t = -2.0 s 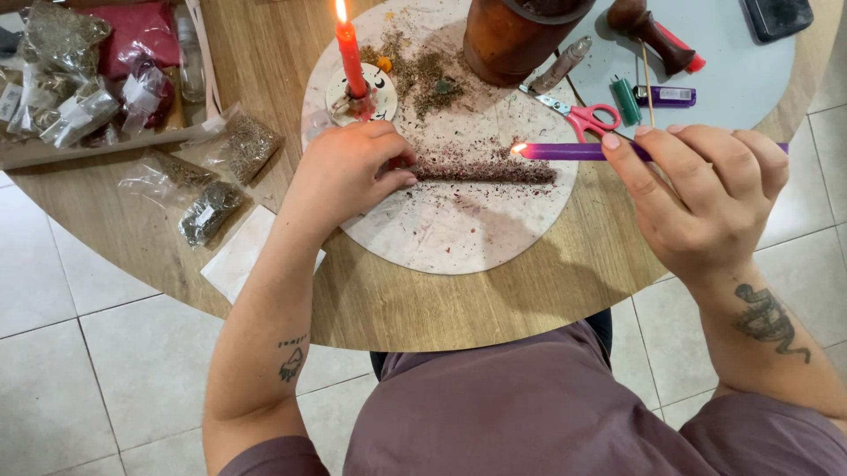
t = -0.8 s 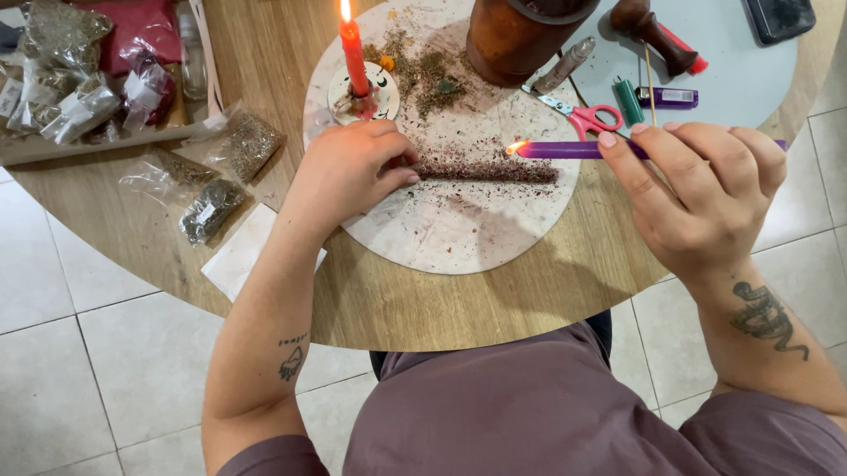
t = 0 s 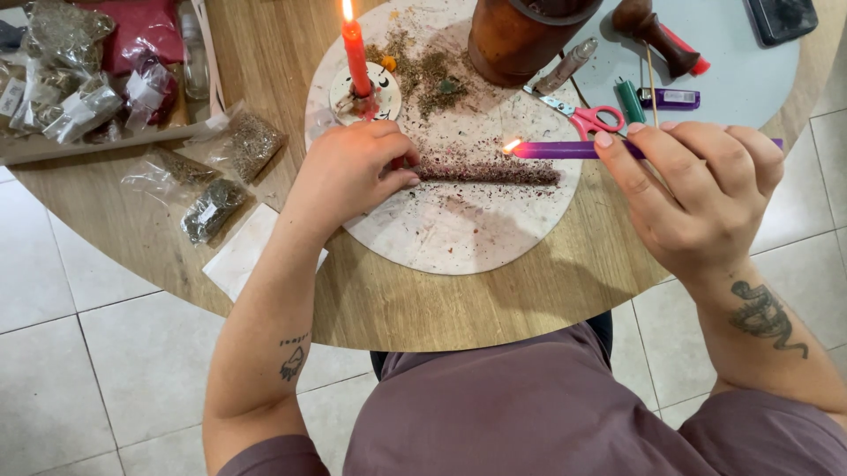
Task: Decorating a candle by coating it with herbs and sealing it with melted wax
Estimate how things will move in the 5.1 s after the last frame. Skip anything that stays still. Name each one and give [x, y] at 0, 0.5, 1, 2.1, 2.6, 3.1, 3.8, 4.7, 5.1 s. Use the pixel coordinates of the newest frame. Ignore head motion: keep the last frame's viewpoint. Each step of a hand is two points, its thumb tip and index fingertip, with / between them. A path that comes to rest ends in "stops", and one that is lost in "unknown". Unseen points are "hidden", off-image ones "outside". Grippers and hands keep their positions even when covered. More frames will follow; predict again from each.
purple taper candle: [647, 148] [644, 149] [641, 147] [634, 145] [628, 145] [625, 145] [622, 144] stops
right hand: [619, 130]/[599, 144] [622, 129]/[598, 144] [607, 126]/[592, 141] [606, 129]/[588, 145] [604, 132]/[581, 144] [602, 133]/[579, 145] [600, 130]/[578, 141] [591, 126]/[573, 139] [587, 128]/[572, 141]

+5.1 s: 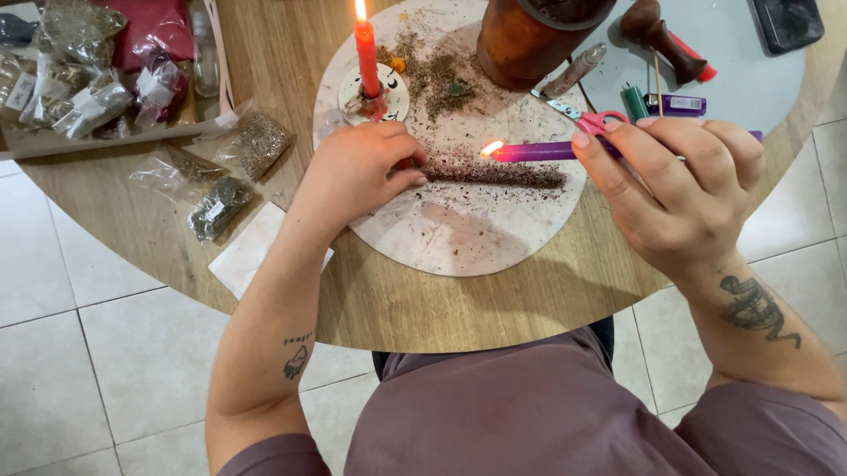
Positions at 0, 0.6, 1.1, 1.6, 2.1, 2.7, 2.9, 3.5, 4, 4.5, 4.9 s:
purple taper candle: [627, 147] [625, 148] [622, 145] [619, 145] [616, 146] [620, 145] [628, 146] [625, 145] [607, 140] stops
right hand: [597, 133]/[582, 145] [599, 129]/[580, 146] [591, 124]/[576, 140] [591, 124]/[569, 138] [588, 128]/[569, 138] [592, 121]/[570, 140] [598, 129]/[585, 141] [591, 126]/[578, 141] [586, 122]/[560, 135] [572, 126]/[558, 138] [580, 126]/[561, 141]

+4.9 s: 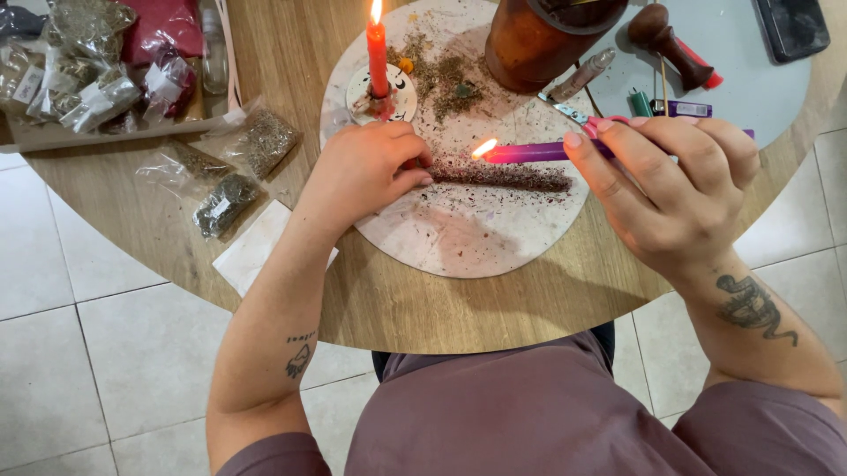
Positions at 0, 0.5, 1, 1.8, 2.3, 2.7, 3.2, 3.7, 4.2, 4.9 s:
purple taper candle: [618, 147] [613, 144] [612, 144] [611, 145] [605, 142] [602, 141] [597, 141] [597, 141] [599, 140] [590, 137]
right hand: [592, 130]/[572, 144] [590, 123]/[567, 138] [590, 126]/[564, 139] [587, 129]/[566, 140] [580, 125]/[559, 136] [578, 128]/[556, 141] [570, 124]/[550, 139] [567, 125]/[550, 139] [577, 124]/[553, 138] [565, 120]/[544, 136]

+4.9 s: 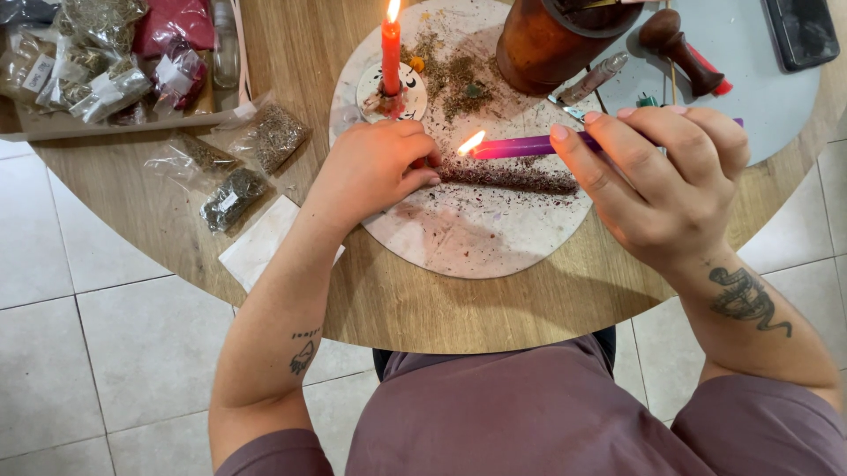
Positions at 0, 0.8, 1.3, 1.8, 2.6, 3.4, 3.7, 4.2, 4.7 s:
purple taper candle: [606, 140] [601, 138] [599, 137] [597, 137] [593, 136] [609, 139] [631, 145] [671, 154] [692, 163]
right hand: [582, 123]/[559, 138] [577, 120]/[555, 135] [572, 120]/[551, 136] [569, 117]/[550, 136] [567, 119]/[543, 136] [582, 121]/[563, 136] [605, 125]/[583, 139] [653, 137]/[625, 144] [675, 139]/[652, 152]

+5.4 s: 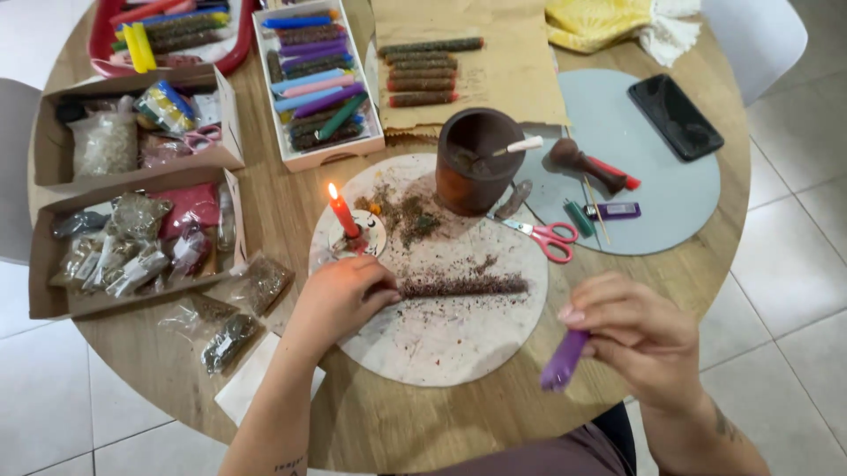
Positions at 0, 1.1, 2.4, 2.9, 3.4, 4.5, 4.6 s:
purple taper candle: [569, 354] [570, 273] stops
small gold spoon with white handle: [507, 149] hidden [494, 158] [499, 161] [503, 165] [430, 275] [430, 276]
right hand: [579, 348]/[575, 322] [532, 289]/[533, 272] [497, 145]/[500, 144] [539, 152]/[513, 149] [523, 147]/[512, 158] [452, 267]/[438, 266] [450, 268]/[436, 265]

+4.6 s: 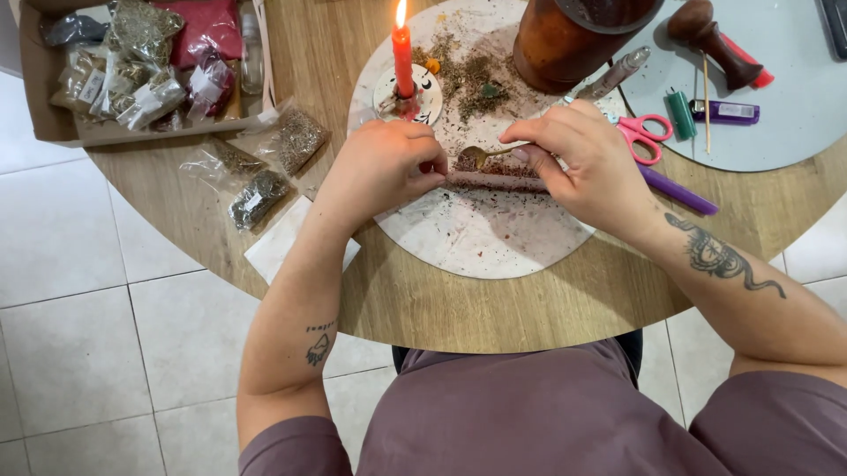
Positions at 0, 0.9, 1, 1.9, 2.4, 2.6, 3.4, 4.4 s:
small gold spoon with white handle: [503, 151] [505, 150] [505, 152] [518, 158] [518, 155] [519, 155] [526, 163] [544, 166]
right hand: [524, 146]/[508, 139] [537, 145]/[503, 142] [534, 146]/[502, 140] [541, 155]/[514, 152] [541, 151]/[515, 149] [541, 154]/[517, 148] [553, 160]/[528, 159] [570, 164]/[545, 163]

